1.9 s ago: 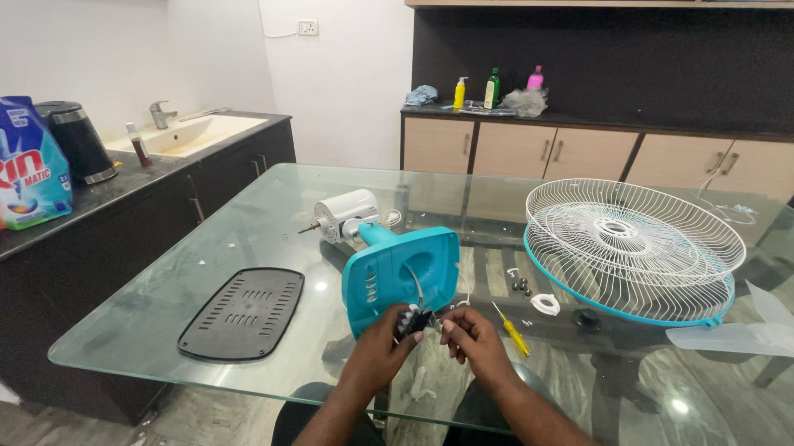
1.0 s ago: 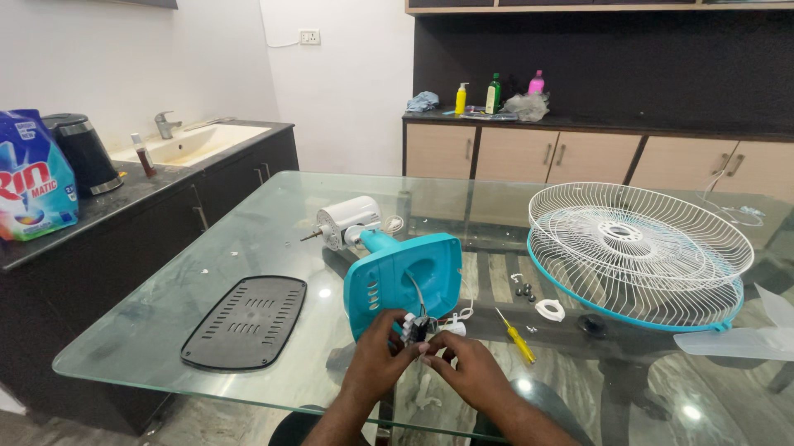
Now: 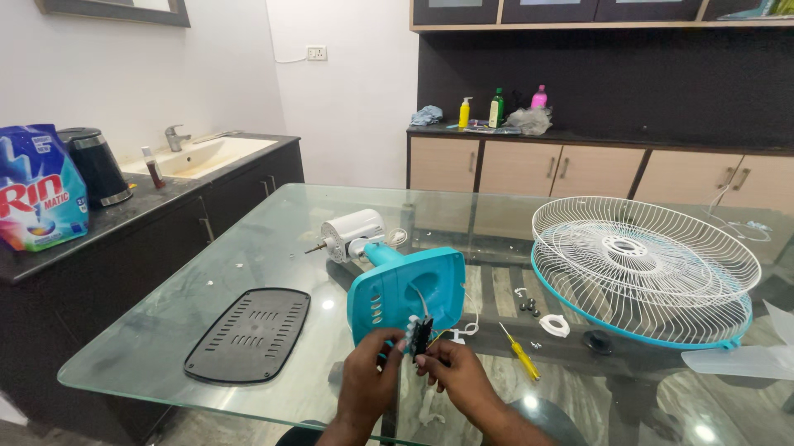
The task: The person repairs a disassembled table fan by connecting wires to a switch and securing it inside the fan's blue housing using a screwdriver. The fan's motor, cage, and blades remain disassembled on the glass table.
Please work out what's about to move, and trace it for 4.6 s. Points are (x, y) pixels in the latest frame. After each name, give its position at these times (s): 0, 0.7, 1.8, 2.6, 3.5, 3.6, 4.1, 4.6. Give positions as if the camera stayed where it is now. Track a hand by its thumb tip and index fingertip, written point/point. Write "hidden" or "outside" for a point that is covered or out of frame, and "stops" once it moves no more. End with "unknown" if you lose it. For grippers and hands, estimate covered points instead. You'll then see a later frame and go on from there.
blue fan base housing with white motor: (404, 289) (408, 295) (419, 299) stops
black push-button switch with wires: (419, 334) (424, 330) (406, 326) (402, 322) stops
left hand: (404, 344)/(401, 332) (375, 327)/(374, 315) (400, 337)/(388, 319) (405, 338)/(387, 322) (402, 332)/(392, 323) stops
right hand: (420, 358)/(422, 364) (425, 354)/(423, 356) (411, 347)/(412, 346) (407, 346)/(410, 349) (408, 346)/(408, 356) (408, 347)/(408, 355) (409, 351)/(409, 360) (408, 351)/(407, 363)

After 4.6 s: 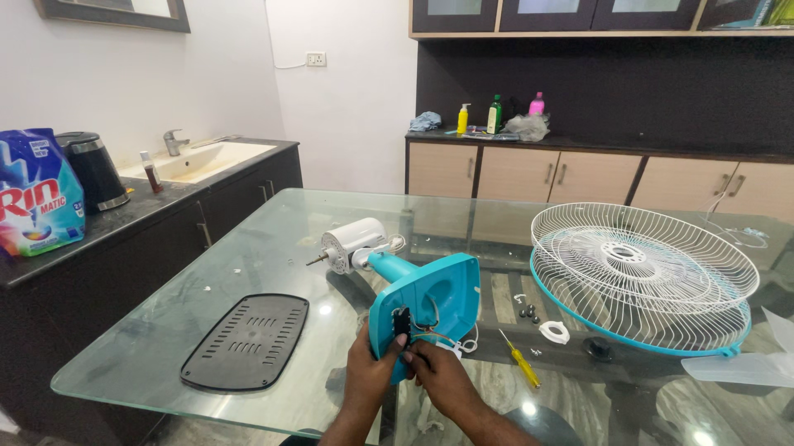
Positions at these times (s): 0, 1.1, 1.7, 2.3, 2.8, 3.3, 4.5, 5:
right hand: (406, 355)/(406, 367) (410, 358)/(405, 362) (407, 363)/(404, 362) (414, 367)/(411, 364) (536, 340)/(536, 329) (537, 350)/(541, 342) (544, 354)/(542, 346) (540, 356)/(540, 352)

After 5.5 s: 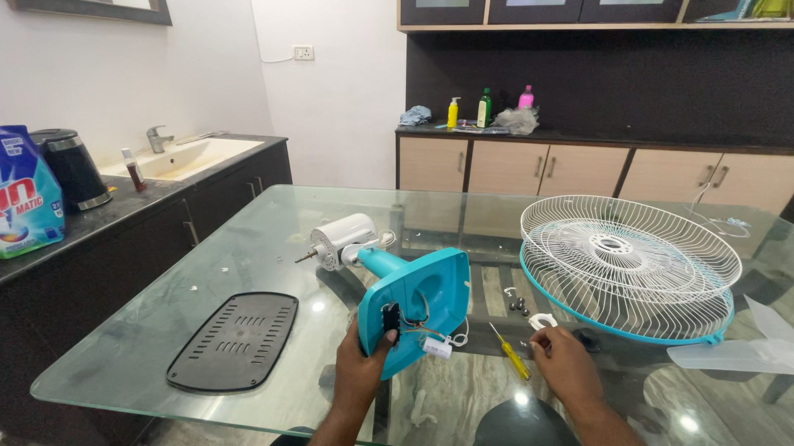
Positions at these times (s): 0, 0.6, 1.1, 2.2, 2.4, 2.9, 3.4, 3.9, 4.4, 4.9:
small silver screw: (530, 342) (529, 332) (518, 330) (400, 348) (399, 349) (398, 348) (396, 347) hidden hidden hidden
right hand: (533, 346)/(534, 342) (531, 340)/(531, 334) (521, 340)/(518, 333) (402, 356)/(401, 350) stops

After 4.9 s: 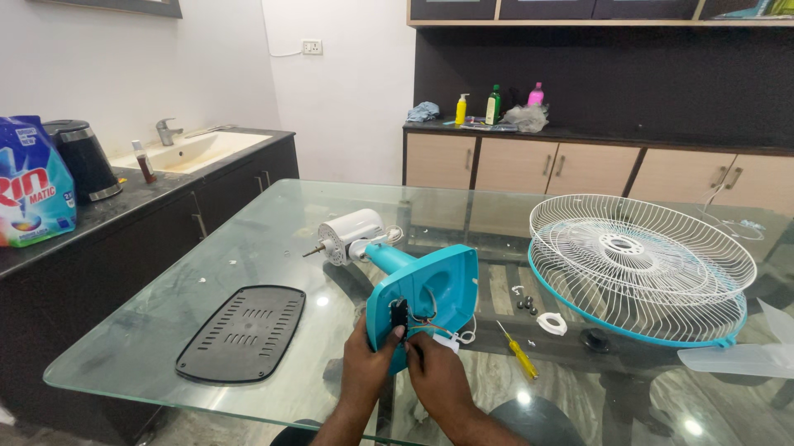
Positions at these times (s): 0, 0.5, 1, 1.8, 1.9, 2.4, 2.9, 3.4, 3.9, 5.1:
right hand: (407, 347)/(408, 349) (406, 349)/(408, 351) (402, 348)/(410, 350) (404, 347)/(406, 351) (404, 347)/(406, 351) (404, 349)/(409, 350) (403, 345)/(408, 349) (437, 347)/(442, 344) (540, 335)/(542, 330) (535, 344)/(536, 341)

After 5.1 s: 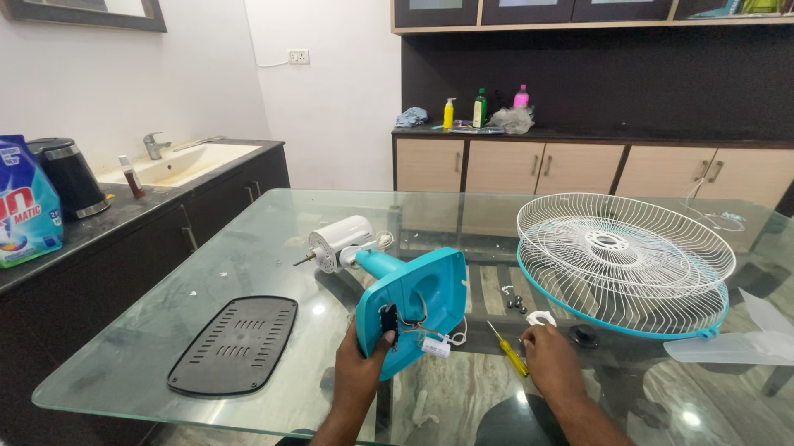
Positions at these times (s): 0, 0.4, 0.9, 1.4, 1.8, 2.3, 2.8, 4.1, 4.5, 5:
yellow screwdriver: (509, 351) (509, 351) (509, 351) (509, 351) (507, 350) (458, 358) (433, 369) (430, 366) stops
right hand: (525, 342)/(526, 340) (528, 336)/(530, 332) (527, 343)/(528, 334) (517, 335)/(523, 332) (500, 356)/(514, 348) (464, 369)/(465, 354) (433, 376)/(432, 362) (433, 379)/(430, 355) (430, 385)/(431, 365) (429, 380)/(434, 368)

